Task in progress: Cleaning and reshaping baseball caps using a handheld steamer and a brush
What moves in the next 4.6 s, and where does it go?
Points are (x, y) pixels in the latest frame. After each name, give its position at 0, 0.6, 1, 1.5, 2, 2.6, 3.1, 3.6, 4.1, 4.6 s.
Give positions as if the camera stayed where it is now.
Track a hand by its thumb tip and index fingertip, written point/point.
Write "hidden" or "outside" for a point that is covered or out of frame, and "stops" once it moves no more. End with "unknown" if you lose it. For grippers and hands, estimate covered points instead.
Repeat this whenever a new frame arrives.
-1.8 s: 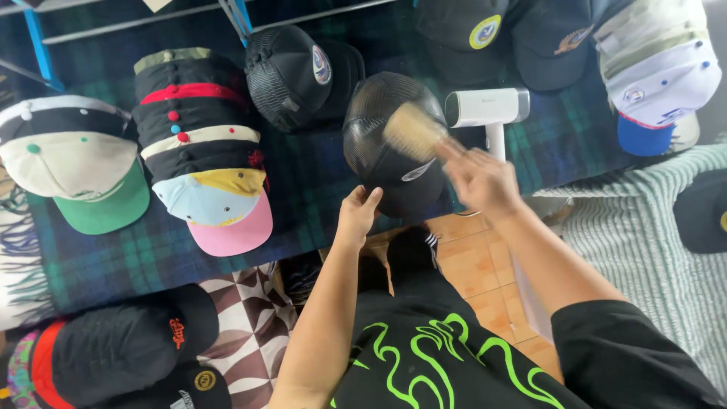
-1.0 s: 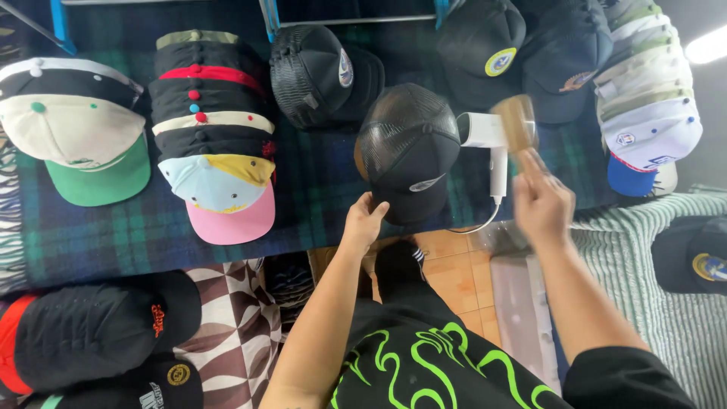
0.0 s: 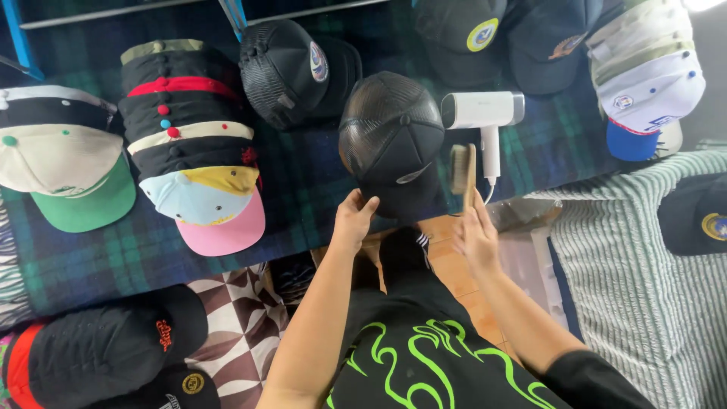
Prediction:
wooden brush: (467, 182) (472, 104) (446, 76) (349, 183) (346, 186) (458, 75) (479, 186) (467, 118) (540, 142) (562, 117)
black mesh cap with round silver eagle logo: (392, 142) (392, 141) (396, 148) (391, 127) (387, 120) (391, 142) (376, 154) (370, 153) stops
left hand: (378, 199)/(376, 193) (376, 198)/(376, 194) (378, 200)/(377, 197) (373, 198)/(366, 191) (376, 196)/(369, 189) (374, 197)/(371, 197) (367, 206)/(362, 203) (370, 200)/(362, 198) (357, 206)/(355, 202) (365, 203)/(356, 200)
right hand: (471, 212)/(475, 190) (481, 138)/(482, 114) (467, 105)/(474, 114) (399, 189)/(395, 180) (385, 179)/(366, 187) (464, 60)/(453, 65) (492, 222)/(486, 203) (457, 172)/(458, 137) (527, 179)/(522, 176) (534, 154)/(545, 132)

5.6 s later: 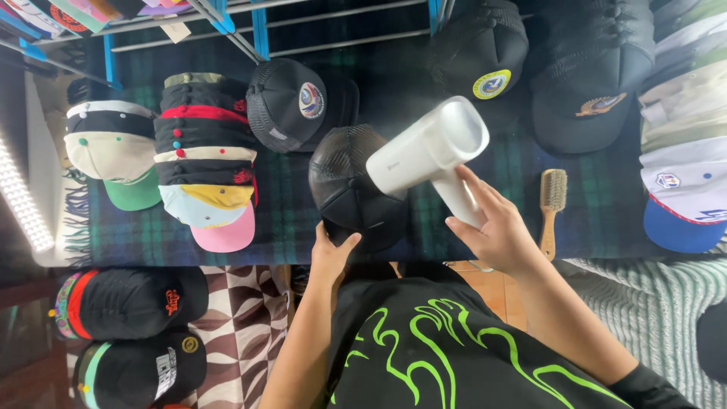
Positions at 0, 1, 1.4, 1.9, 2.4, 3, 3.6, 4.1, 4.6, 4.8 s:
white handheld steamer: (429, 148) (335, 136) (310, 113) (373, 95) (403, 148) (405, 92) (447, 129) (452, 191) (461, 181) (460, 180)
black mesh cap with round silver eagle logo: (354, 187) (336, 202) (333, 198) (334, 193) (332, 189) (352, 189) (366, 192) stops
left hand: (359, 234)/(327, 220) (335, 206)/(301, 174) (332, 209)/(301, 175) (328, 209)/(300, 175) (330, 208)/(303, 174) (341, 204)/(306, 177) (354, 200)/(324, 163) (370, 182)/(326, 154) (370, 183)/(327, 155) (351, 184)/(329, 158)
right hand: (450, 221)/(460, 168) (357, 212)/(345, 154) (332, 183)/(318, 124) (377, 160)/(386, 100) (407, 225)/(419, 170) (429, 158)/(424, 102) (460, 183)/(474, 146) (459, 249)/(461, 227) (472, 239)/(475, 215) (472, 245)/(481, 211)

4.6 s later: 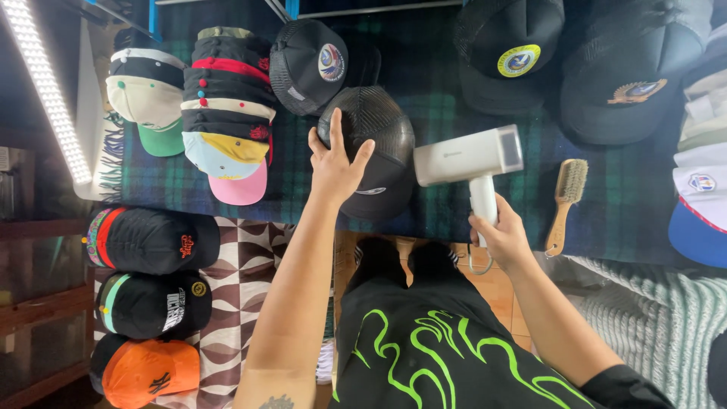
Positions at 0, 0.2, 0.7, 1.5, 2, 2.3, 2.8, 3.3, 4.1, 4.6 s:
white handheld steamer: (469, 158) (466, 154) (380, 96) (271, 114) (279, 150) (286, 121) (287, 175) (285, 150) (316, 216) (303, 210)
black mesh cap with round silver eagle logo: (370, 151) (366, 153) (352, 159) (342, 162) (342, 159) (341, 160) (344, 159) (345, 160) (360, 166) (360, 170)
left hand: (372, 144)/(335, 112) (352, 142)/(335, 115) (343, 187)/(318, 162) (276, 142)/(275, 127) (271, 168)/(285, 165) (280, 137)/(293, 140) (284, 191)/(291, 186) (286, 169)/(291, 165) (331, 231)/(329, 226) (316, 220)/(320, 219)
right hand: (471, 217)/(479, 194) (468, 220)/(483, 188) (398, 171)/(408, 126) (353, 147)/(350, 116) (345, 139)/(344, 107) (348, 139)/(345, 108) (352, 141)/(348, 106) (351, 137)/(349, 104) (352, 136)/(332, 115) (345, 134)/(328, 113)

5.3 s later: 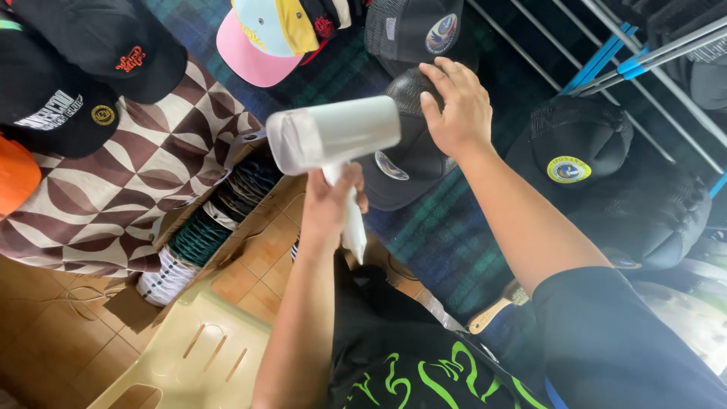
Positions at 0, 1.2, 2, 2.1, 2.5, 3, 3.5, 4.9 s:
white handheld steamer: (334, 136) (451, 224) (356, 211) (339, 192) (326, 154) (317, 150) (329, 170) (403, 227)
left hand: (358, 166)/(354, 152) (428, 233)/(443, 215) (373, 225)/(364, 214) (364, 211)/(367, 222) (343, 177)/(343, 172) (341, 167)/(343, 169) (355, 191)/(354, 191) (413, 252)/(376, 216)

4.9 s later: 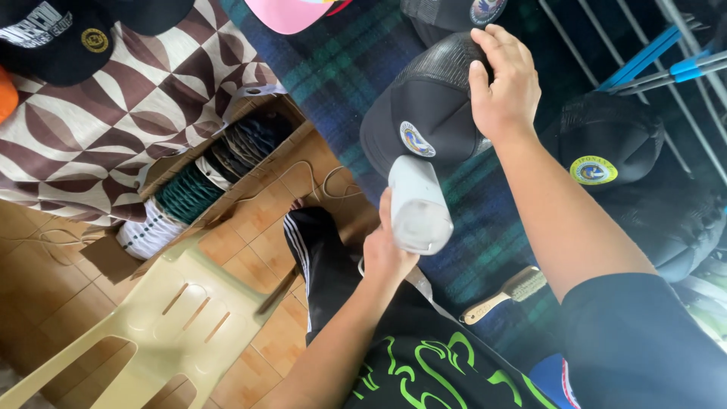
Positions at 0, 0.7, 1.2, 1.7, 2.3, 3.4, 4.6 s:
white handheld steamer: (417, 206) (393, 204) (411, 243) (490, 210) (474, 211) (443, 222) (443, 222)
black mesh cap with round silver eagle logo: (427, 111) (428, 108) (448, 107) (448, 107) (448, 107) (442, 99) outside
left hand: (422, 233)/(388, 191) (403, 230)/(369, 187) (404, 277)/(398, 218) (474, 222)/(510, 210) (437, 201)/(445, 193) (403, 53)/(414, 43) outside
right hand: (476, 64)/(474, 33) (477, 62)/(475, 32) (506, 228)/(501, 217) (491, 258)/(494, 243) (489, 255)/(498, 238) (467, 158)/(472, 157) (587, 136)/(594, 105)

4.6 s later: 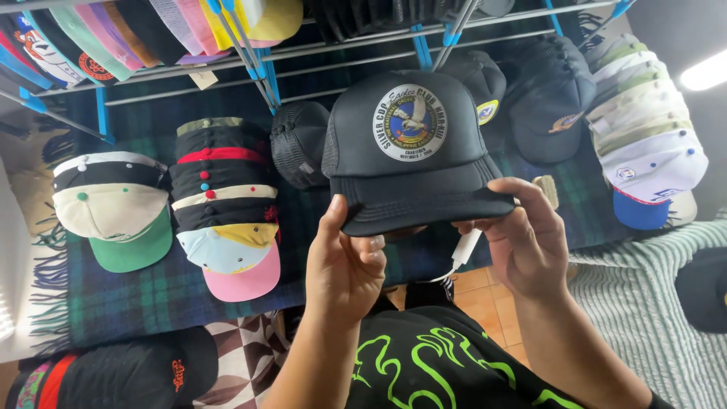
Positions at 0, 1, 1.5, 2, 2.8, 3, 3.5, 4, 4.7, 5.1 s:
black mesh cap with round silver eagle logo: (411, 150) (539, 103) (530, 119) (477, 139) (388, 201) (372, 203) (368, 191) (390, 159) (515, 137) (536, 107)
left hand: (339, 195)/(364, 203) (455, 139)/(476, 121) (451, 142)/(471, 114) (396, 152)/(420, 128) (306, 197)/(341, 186) (297, 204)/(333, 193) (319, 212)/(311, 183) (369, 222)/(338, 183) (515, 214)/(422, 150) (554, 199)/(510, 157)
right hand: (521, 214)/(497, 188) (599, 154)/(576, 153) (605, 163)/(582, 159) (560, 183)/(537, 175) (460, 179)/(425, 171) (454, 190)/(429, 180) (408, 215)/(417, 180) (432, 221)/(454, 194) (543, 180)/(538, 167) (544, 185)/(537, 175)

